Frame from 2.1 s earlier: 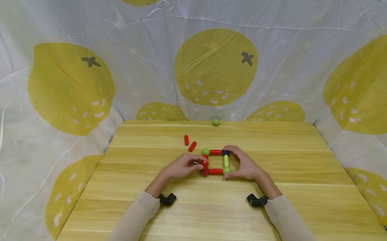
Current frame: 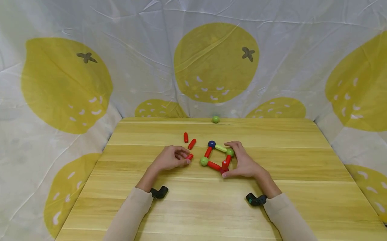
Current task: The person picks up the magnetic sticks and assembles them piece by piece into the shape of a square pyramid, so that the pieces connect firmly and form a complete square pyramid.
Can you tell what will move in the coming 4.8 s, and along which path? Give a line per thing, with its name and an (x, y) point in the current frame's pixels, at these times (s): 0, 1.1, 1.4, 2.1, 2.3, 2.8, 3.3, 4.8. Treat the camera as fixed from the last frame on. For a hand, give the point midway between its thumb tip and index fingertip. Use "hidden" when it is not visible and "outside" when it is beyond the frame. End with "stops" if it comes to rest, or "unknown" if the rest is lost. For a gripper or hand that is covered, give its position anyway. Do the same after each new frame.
red magnetic stick: (225, 165) (227, 163) (228, 162) (231, 148) (227, 143) (225, 140) stops
red magnetic stick: (189, 159) (204, 160) (205, 163) (220, 164) (223, 162) stops
red magnetic stick: (192, 144) (192, 144) (192, 144) (192, 144) (192, 144) (192, 144) (192, 144) (201, 157)
left hand: (186, 159) (200, 161) (197, 153) (198, 161) (199, 163) (202, 165) (187, 147) (197, 159)
right hand: (220, 160) (221, 159) (221, 160) (226, 151) (227, 152) (223, 156) stops

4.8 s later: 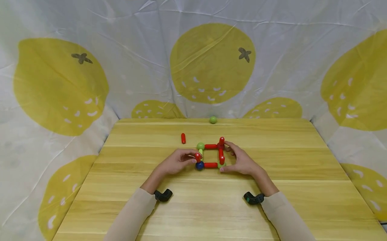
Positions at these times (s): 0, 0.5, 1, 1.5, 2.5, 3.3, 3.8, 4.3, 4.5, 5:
red magnetic stick: (222, 141) (222, 141) (217, 137) (208, 138) (200, 138) stops
red magnetic stick: (222, 160) (222, 160) (225, 155) (226, 149) (220, 140) stops
red magnetic stick: (198, 158) (200, 158) (203, 160) (215, 165) (220, 158) stops
red magnetic stick: (183, 139) (183, 139) (183, 139) (183, 139) (183, 139) (184, 137) (191, 148) (199, 156) stops
left hand: (195, 160) (196, 160) (200, 162) (195, 157) (187, 146) (179, 139) (188, 151) (196, 159) (196, 158) (193, 147)

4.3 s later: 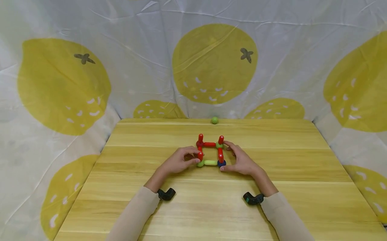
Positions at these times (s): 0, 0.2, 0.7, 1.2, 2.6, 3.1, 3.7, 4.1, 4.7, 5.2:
red magnetic stick: (201, 138) (201, 138) (201, 138) (203, 140) (204, 143) (207, 146) stops
red magnetic stick: (200, 157) (201, 156) (201, 157) (203, 155) (205, 153) (208, 157) stops
green magnetic ball: (215, 120) (215, 120) (215, 120) (215, 120) (215, 120) (215, 120) (215, 120) (213, 121) (205, 126) (201, 135)
left hand: (197, 160) (197, 159) (195, 148) (198, 148) (202, 151) (202, 131) (210, 124) (211, 125) (204, 127) (199, 135)

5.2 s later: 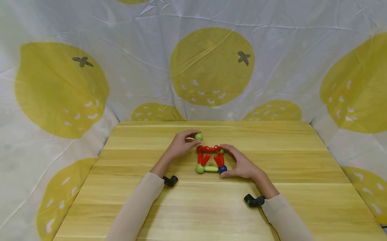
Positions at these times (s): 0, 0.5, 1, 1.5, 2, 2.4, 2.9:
green magnetic ball: (199, 137) (209, 147) (210, 149) stops
left hand: (197, 138) (206, 149) (208, 151) stops

